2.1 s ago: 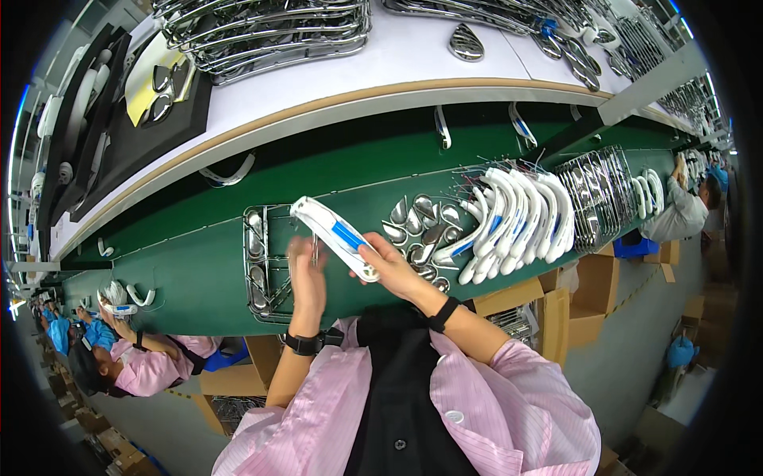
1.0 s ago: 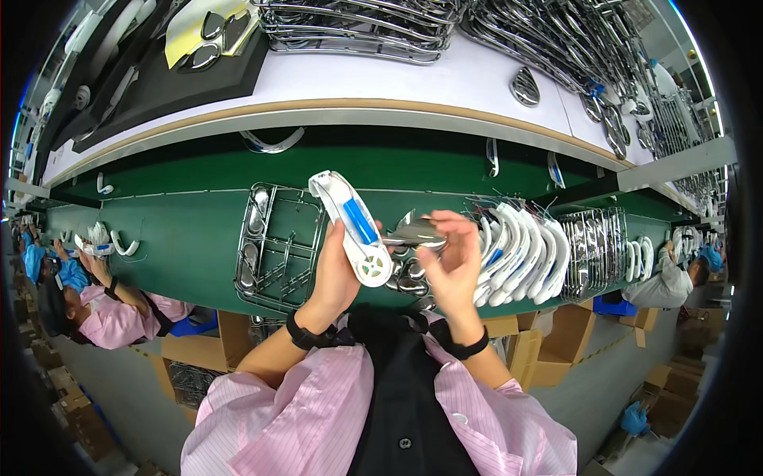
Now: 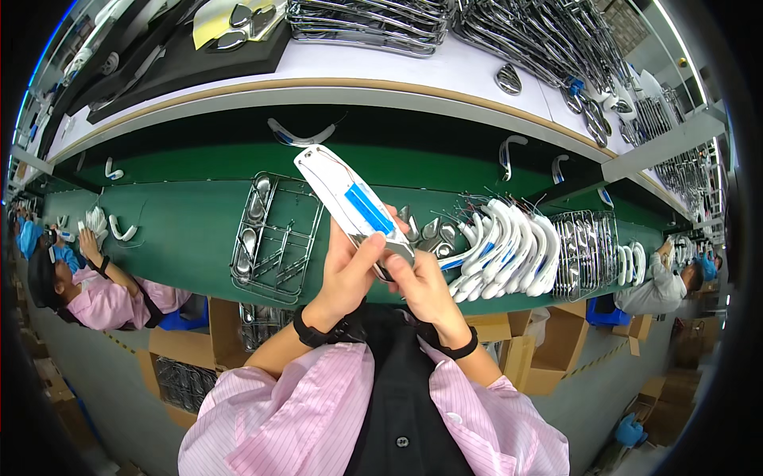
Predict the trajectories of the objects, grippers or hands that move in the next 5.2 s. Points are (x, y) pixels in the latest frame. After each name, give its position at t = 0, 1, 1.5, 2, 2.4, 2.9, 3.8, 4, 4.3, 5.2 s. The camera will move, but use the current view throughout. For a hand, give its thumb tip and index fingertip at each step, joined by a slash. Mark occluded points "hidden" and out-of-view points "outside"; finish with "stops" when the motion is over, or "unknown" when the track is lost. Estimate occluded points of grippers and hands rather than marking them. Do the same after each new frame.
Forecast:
white curved housing with blue battery: (358, 207) (422, 180) (442, 158) (465, 150) (482, 144) stops
white curved housing with blue battery: (299, 139) (299, 139) (299, 139) (353, 138) (395, 139) (443, 162) (544, 114) (484, 122) (453, 136) (468, 127)
chrome teardrop cap: hidden hidden hidden hidden (434, 233) (419, 229) (394, 253) (395, 254) (381, 261) hidden
left hand: (376, 236)/(373, 202) (389, 218)/(413, 199) (379, 195)/(388, 181) (323, 158)/(321, 148) (358, 168)/(359, 170) (351, 209)/(376, 204) (380, 235)/(379, 204) (385, 236)/(385, 202) (358, 214)/(386, 204) (358, 220)/(360, 213)
right hand: (386, 261)/(389, 263) (395, 262)/(407, 255) (401, 209)/(407, 202) (429, 229)/(439, 228) (428, 232)/(440, 229) (420, 245)/(426, 213) (380, 263)/(382, 284) (384, 261)/(377, 278) (388, 253)/(396, 243) (419, 192)/(439, 180)

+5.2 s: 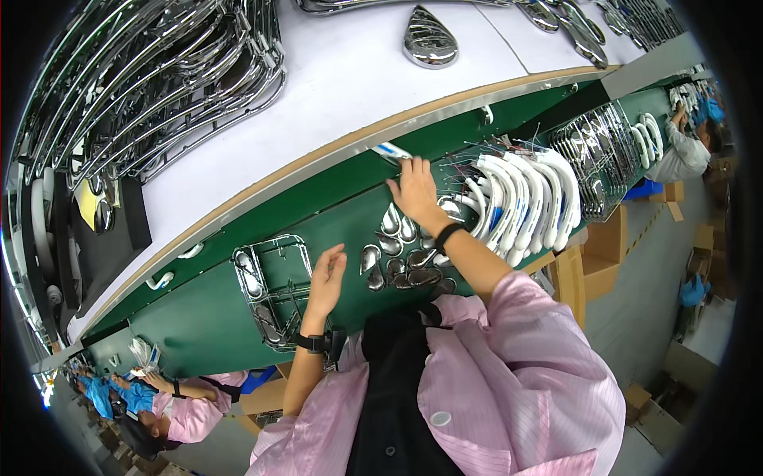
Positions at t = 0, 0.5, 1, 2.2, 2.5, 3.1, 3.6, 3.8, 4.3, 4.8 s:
white curved housing with blue battery: (392, 154) (567, 111) stops
white curved housing with blue battery: hidden hidden (508, 205) (499, 204) (484, 209) (509, 238) (523, 251) (540, 254) (524, 230) (468, 180)
chrome teardrop cap: hidden (443, 240) (540, 281) (538, 222) (524, 231) (531, 272) (541, 274) (547, 282) (513, 288) hidden
left hand: (344, 259)/(342, 246) (430, 245)/(431, 235) (509, 232)/(500, 216) (491, 218)/(498, 197) (498, 237)/(477, 198) (525, 264)/(493, 215) (537, 273)/(506, 224) (548, 278)/(521, 224) (468, 243)/(515, 225) (436, 189)/(445, 169)
right hand: (392, 185)/(407, 161) (449, 236)/(453, 231) (547, 280)/(542, 266) (537, 246)/(557, 211) (527, 250)/(540, 221) (529, 291)/(549, 257) (536, 285)/(530, 272) (536, 292)/(517, 301) (521, 290)/(525, 267) (463, 225)/(475, 187)

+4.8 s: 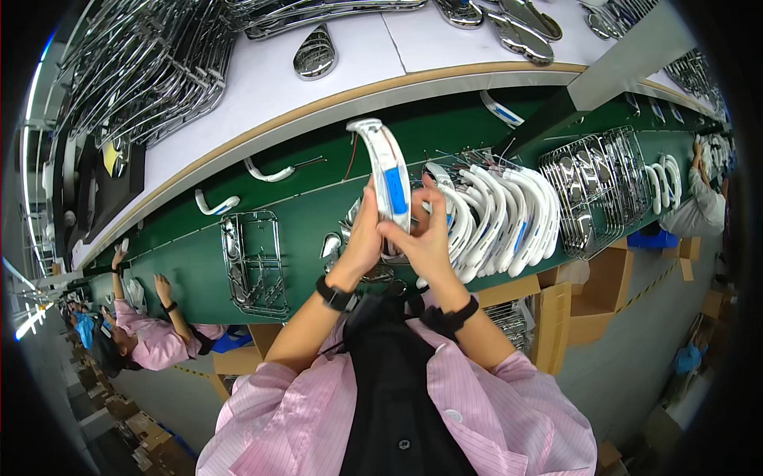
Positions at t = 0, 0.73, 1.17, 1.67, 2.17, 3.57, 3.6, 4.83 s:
white curved housing with blue battery: (391, 181) (393, 135) stops
white curved housing with blue battery: (268, 176) (284, 181) (291, 183) (285, 249) (290, 286) (334, 252) (336, 246) hidden
white curved housing with blue battery: (216, 208) (216, 208) (216, 208) (216, 208) (216, 208) (216, 208) (216, 208) (321, 177)
chrome teardrop cap: hidden hidden (399, 226) (344, 269) (362, 289) (366, 292) (367, 288) hidden
left hand: (365, 186)/(388, 170) (268, 130)/(265, 125) (298, 184)/(298, 177) (296, 238)/(327, 214) (354, 272)/(325, 228) (336, 244)/(354, 196) (340, 240)/(356, 193) (313, 168)/(320, 175)
right hand: (384, 223)/(410, 191) (373, 226)/(380, 217) (391, 230)/(391, 227) (351, 291)/(366, 252) (359, 311)/(368, 273) (364, 283)/(368, 273) (365, 278)/(369, 271) (365, 209)/(373, 203)

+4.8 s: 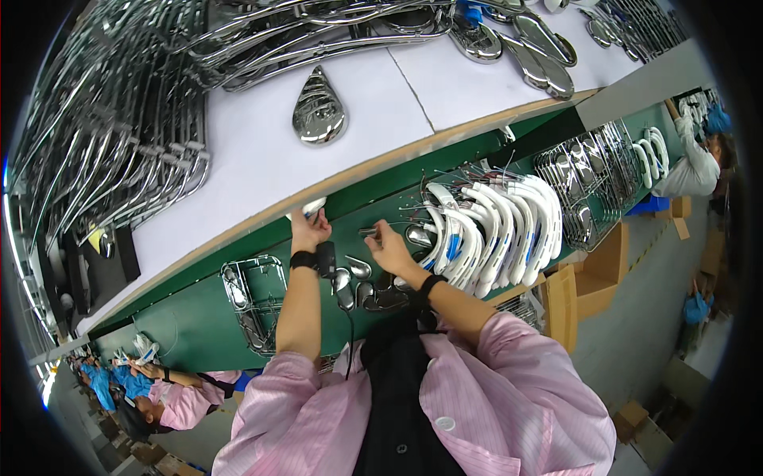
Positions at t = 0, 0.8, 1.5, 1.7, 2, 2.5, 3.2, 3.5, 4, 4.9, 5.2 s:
white curved housing with blue battery: (312, 208) (349, 292) (344, 312) (351, 323) (368, 325) (388, 287) (410, 203) (417, 173) stops
white curved housing with blue battery: hidden hidden hidden hidden hidden hidden hidden hidden (527, 225) (427, 263) (409, 278)
chrome teardrop cap: (370, 233) (399, 345) (395, 352) (401, 354) (406, 362) (398, 341) hidden hidden hidden hidden hidden
chrome teardrop cap: hidden hidden hidden hidden hidden hidden (411, 238) (424, 276) (540, 321) (463, 320) (452, 325)
left hand: (304, 202)/(313, 208) (322, 325)/(354, 289) (377, 343)/(336, 299) (378, 358)/(355, 309) (391, 356)/(384, 307) (356, 301)/(387, 266) (362, 178)/(341, 162) (431, 240)/(430, 232) (541, 251)/(523, 241) (420, 298)/(429, 246) (443, 309)/(410, 262)
right hand: (367, 239)/(374, 232) (396, 360)/(409, 320) (404, 384)/(417, 353) (397, 362)/(408, 348) (398, 371)/(380, 352) (395, 335)/(400, 323) (394, 253)/(398, 246) (426, 285)/(431, 268) (542, 321)/(538, 316) (469, 338)/(497, 301) (448, 344)/(469, 308)

